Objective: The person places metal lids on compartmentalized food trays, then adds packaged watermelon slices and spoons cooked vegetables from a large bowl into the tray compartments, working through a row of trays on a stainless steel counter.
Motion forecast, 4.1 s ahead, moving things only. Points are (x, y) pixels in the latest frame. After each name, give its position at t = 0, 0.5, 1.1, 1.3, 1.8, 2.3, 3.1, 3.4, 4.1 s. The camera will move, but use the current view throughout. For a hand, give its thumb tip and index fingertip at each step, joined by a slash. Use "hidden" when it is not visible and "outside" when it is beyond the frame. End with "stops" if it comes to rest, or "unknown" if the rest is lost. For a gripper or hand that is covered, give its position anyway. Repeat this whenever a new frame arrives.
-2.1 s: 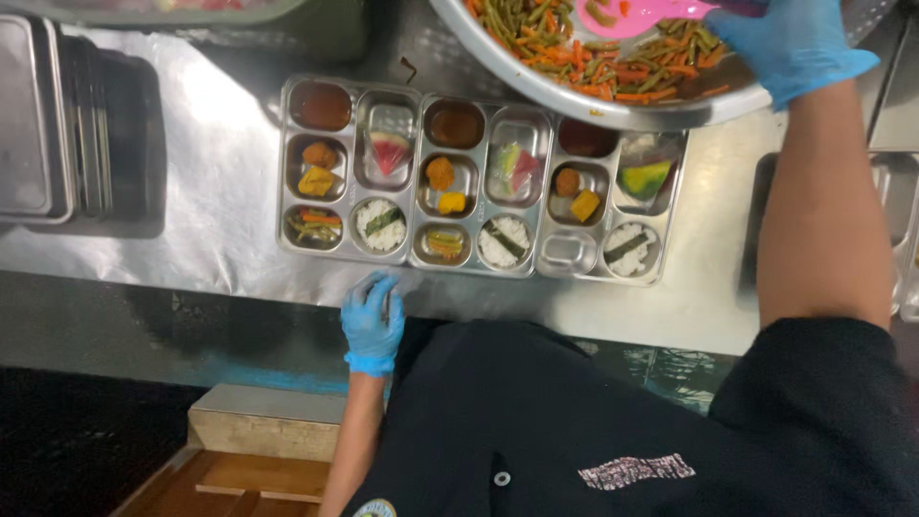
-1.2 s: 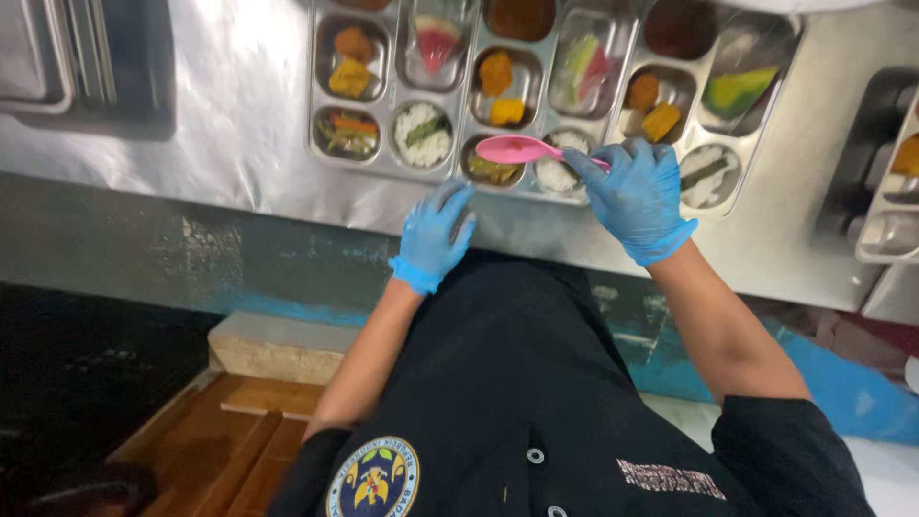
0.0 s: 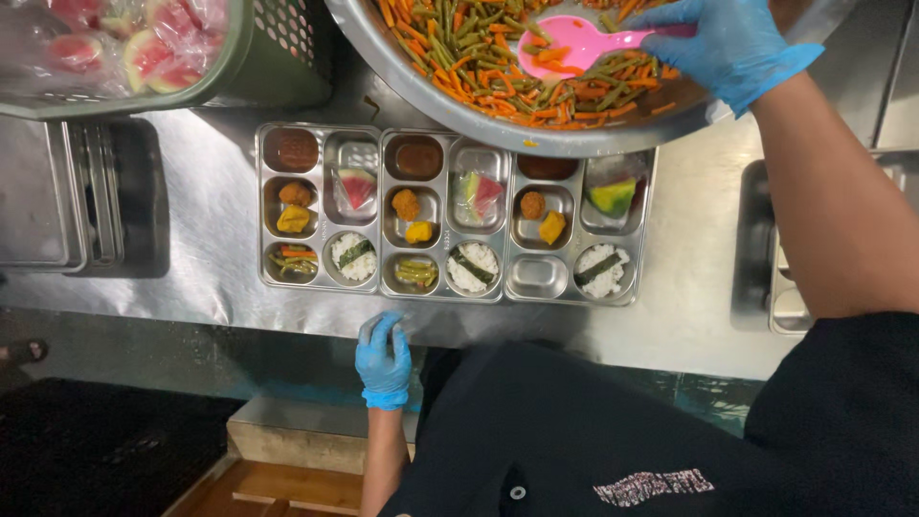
pink plastic spoon: (582, 46) (552, 42) (558, 56) (537, 52) (613, 10) (636, 13) (628, 25) (630, 81) (572, 272)
left hand: (397, 326)/(397, 315) (390, 336)/(387, 326) (406, 317)/(406, 305) (399, 325)/(397, 313) (413, 311)/(414, 299) (416, 314)/(416, 304) (412, 310)/(413, 299) (417, 308)/(417, 295) (531, 335)/(539, 310)
right hand: (647, 47)/(648, 26) (599, 42)/(594, 22) (598, 42)/(594, 25) (571, 50)/(565, 31) (671, 14)/outside (693, 21)/outside (696, 39)/(696, 12) (708, 93)/(706, 62) (646, 299)/(614, 281)

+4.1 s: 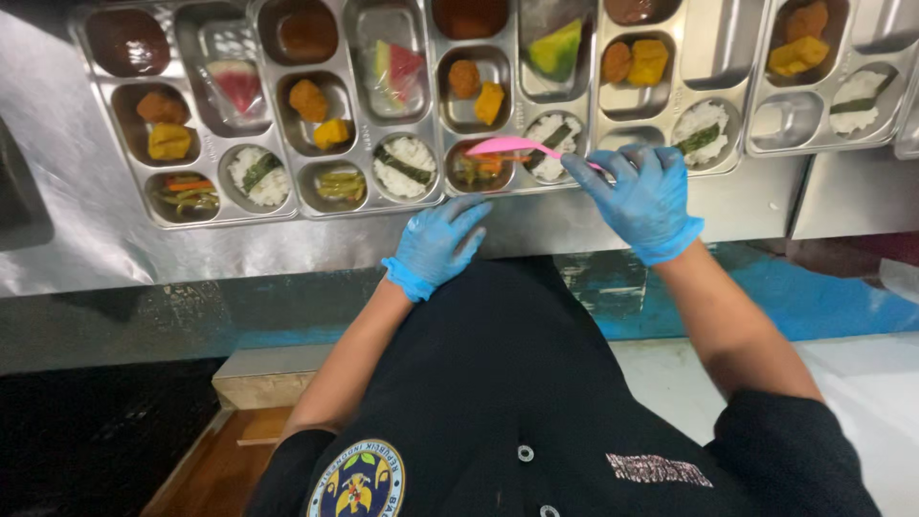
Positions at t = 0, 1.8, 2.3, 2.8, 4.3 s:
pink plastic spoon: (514, 146) outside stops
steel compartment tray: (194, 112) (194, 112) (194, 112) (194, 112) (175, 109)
left hand: (482, 233)/(488, 204) (17, 144)/outside outside outside (109, 140)/(103, 129)
right hand: (601, 170)/(565, 155) outside unknown

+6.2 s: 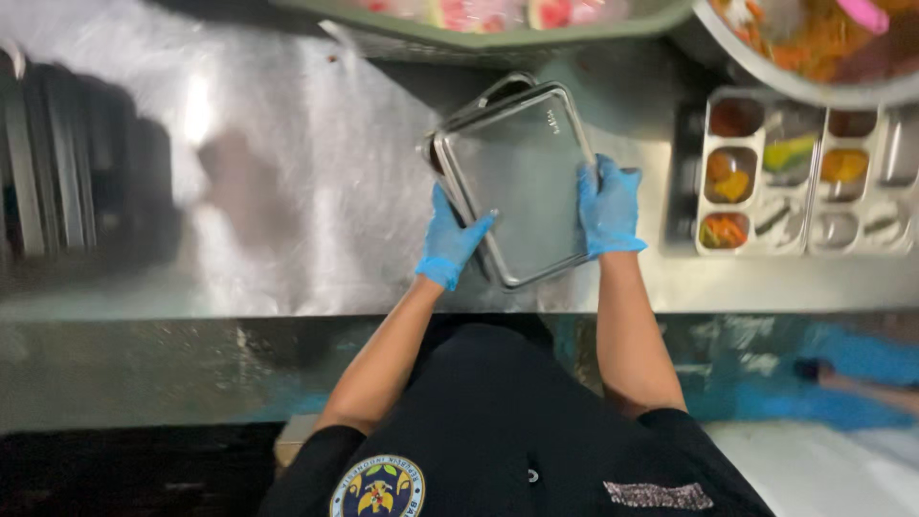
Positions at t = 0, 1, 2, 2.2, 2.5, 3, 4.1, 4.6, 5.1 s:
steel compartment tray: (500, 180) (441, 209) hidden hidden hidden hidden hidden hidden hidden
steel compartment tray: (758, 172) (758, 172) (711, 206) (649, 197) (622, 218) (393, 220) hidden hidden hidden
flat steel tray lid: (520, 184) (444, 197) (294, 160) hidden hidden hidden hidden hidden hidden
flat steel tray lid: hidden hidden (673, 220) (627, 187) (616, 214) (412, 197) hidden hidden hidden
left hand: (495, 216)/(438, 181) (389, 203)/(370, 193) (612, 238)/(598, 228) (589, 226)/(557, 212) (582, 258)/(557, 246) (376, 259)/(334, 240) (356, 263)/(355, 261) outside (342, 49)/outside
right hand: (586, 168)/(601, 157) (493, 168)/(521, 161) (734, 219)/(730, 222) (670, 190)/(677, 196) (660, 215)/(661, 210) (467, 212)/(472, 200) (429, 233)/(424, 234) (549, 252)/(542, 244) (616, 263)/(602, 252)

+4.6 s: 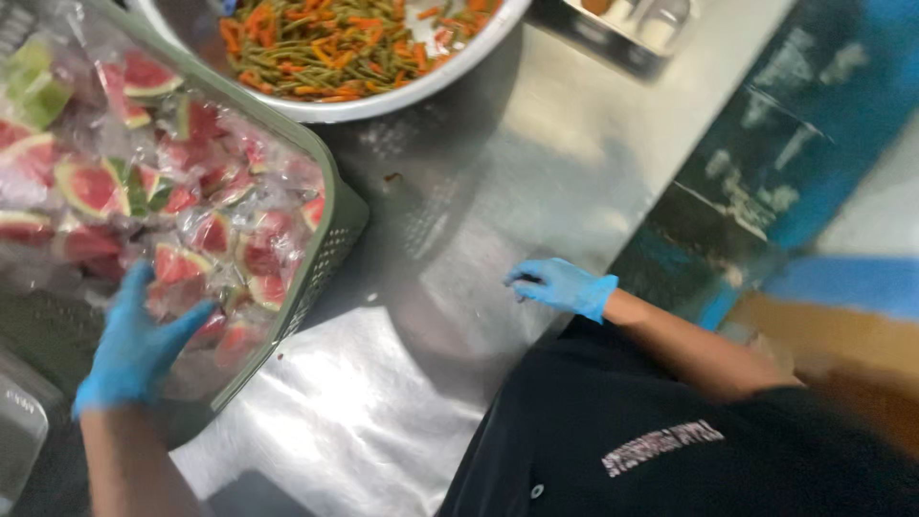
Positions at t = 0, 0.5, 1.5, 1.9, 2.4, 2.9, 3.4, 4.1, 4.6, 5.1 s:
wrapped watermelon slice: hidden hidden hidden hidden hidden (525, 240) (649, 206) outside outside outside
wrapped watermelon slice: hidden hidden (207, 347) (202, 352) (189, 363) (147, 403) (315, 363) (569, 302) (606, 104) (652, 19)
wrapped watermelon slice: hidden hidden (117, 337) (112, 345) (97, 361) (52, 403) (236, 372) (489, 331) (517, 140) (583, 67)
left hand: (211, 321)/(163, 280) (270, 358)/(210, 337) (140, 351)/(123, 346) (138, 355)/(111, 353) (131, 362)/(100, 359) (132, 400)/(105, 393) (506, 184)/(479, 178) (519, 273)/(498, 301) (575, 73)/(541, 97) outside/(570, 5)
right hand: (515, 288)/(509, 284) (573, 223)/(559, 226) (279, 312)/(260, 326) (319, 266)/(291, 291) (207, 252)/(190, 248) (522, 189)/(503, 202) (688, 164)/(616, 179) outside outside outside/(639, 0)

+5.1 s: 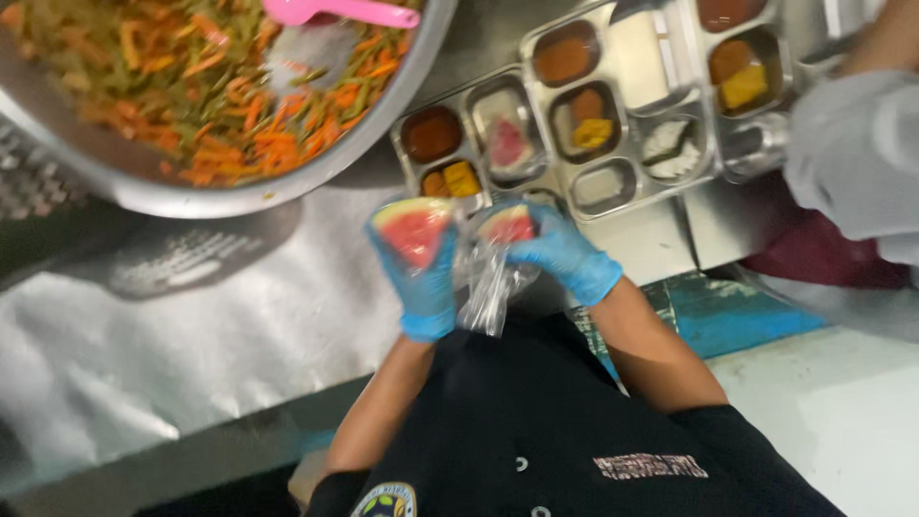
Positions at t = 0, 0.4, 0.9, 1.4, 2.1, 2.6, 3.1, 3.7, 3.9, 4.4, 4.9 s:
steel compartment tray: (474, 155) (474, 155) (474, 155) (474, 155) (474, 155) (474, 155) (474, 155) (465, 191) (396, 241) (252, 281) (204, 298)
steel compartment tray: (617, 108) (617, 108) (617, 108) (617, 108) (617, 108) (617, 108) (617, 108) (599, 111) (518, 163) (367, 226) (296, 257)
steel compartment tray: (768, 79) (768, 79) (768, 79) (768, 79) (768, 79) (768, 79) (768, 79) (751, 62) (646, 115) (443, 204) (415, 215)
wrapped watermelon slice: (505, 230) (698, 18) (325, 221) stops
wrapped watermelon slice: (414, 233) (399, 247) (499, 186) (598, 188) (585, 197) (681, 119) (433, 180) stops
left hand: (446, 226)/(387, 206) (440, 244)/(383, 214) (527, 216)/(484, 158) (579, 232)/(628, 183) (566, 159)/(556, 117) (553, 163)/(576, 126) (395, 263)/(400, 247) (433, 262)/(426, 249) (370, 306)/(363, 296) (225, 343)/(216, 327) outside
right hand: (509, 242)/(497, 212) (670, 54)/outside (600, 175)/(605, 116) (621, 194)/(609, 145) (575, 208)/(609, 153) (654, 131)/(744, 71) outside (726, 162)/(791, 146) (643, 206)/(700, 189) (483, 262)/(507, 238) (511, 291)/(523, 289)

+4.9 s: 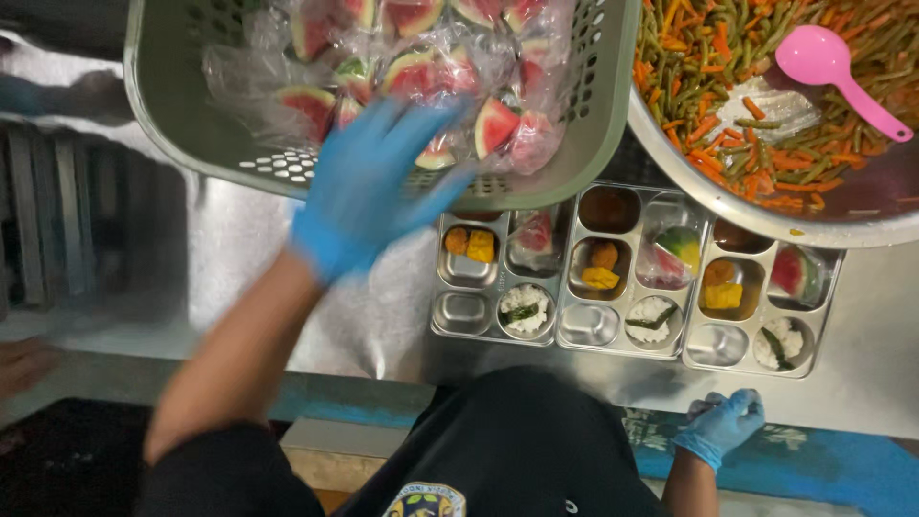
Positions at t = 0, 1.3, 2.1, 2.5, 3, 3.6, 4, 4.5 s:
pink plastic spoon: (833, 72) (833, 72) (833, 72) (833, 72) (833, 72) (833, 72) outside (809, 86)
steel compartment tray: outside outside outside outside outside (890, 328) stops
wrapped watermelon slice: hidden (674, 335) (917, 299) outside stops
wrapped watermelon slice: hidden hidden (638, 165) outside outside outside outside hidden
left hand: (456, 185)/(464, 131) (508, 17)/outside (753, 107)/(756, 88) outside (911, 416)/outside (637, 409)/(636, 413) (521, 446)/(532, 450) (526, 440)/(534, 442)
right hand: (747, 389)/(749, 391) (692, 353)/(685, 336) (906, 306)/outside outside outside outside outside (821, 80)/(813, 63)

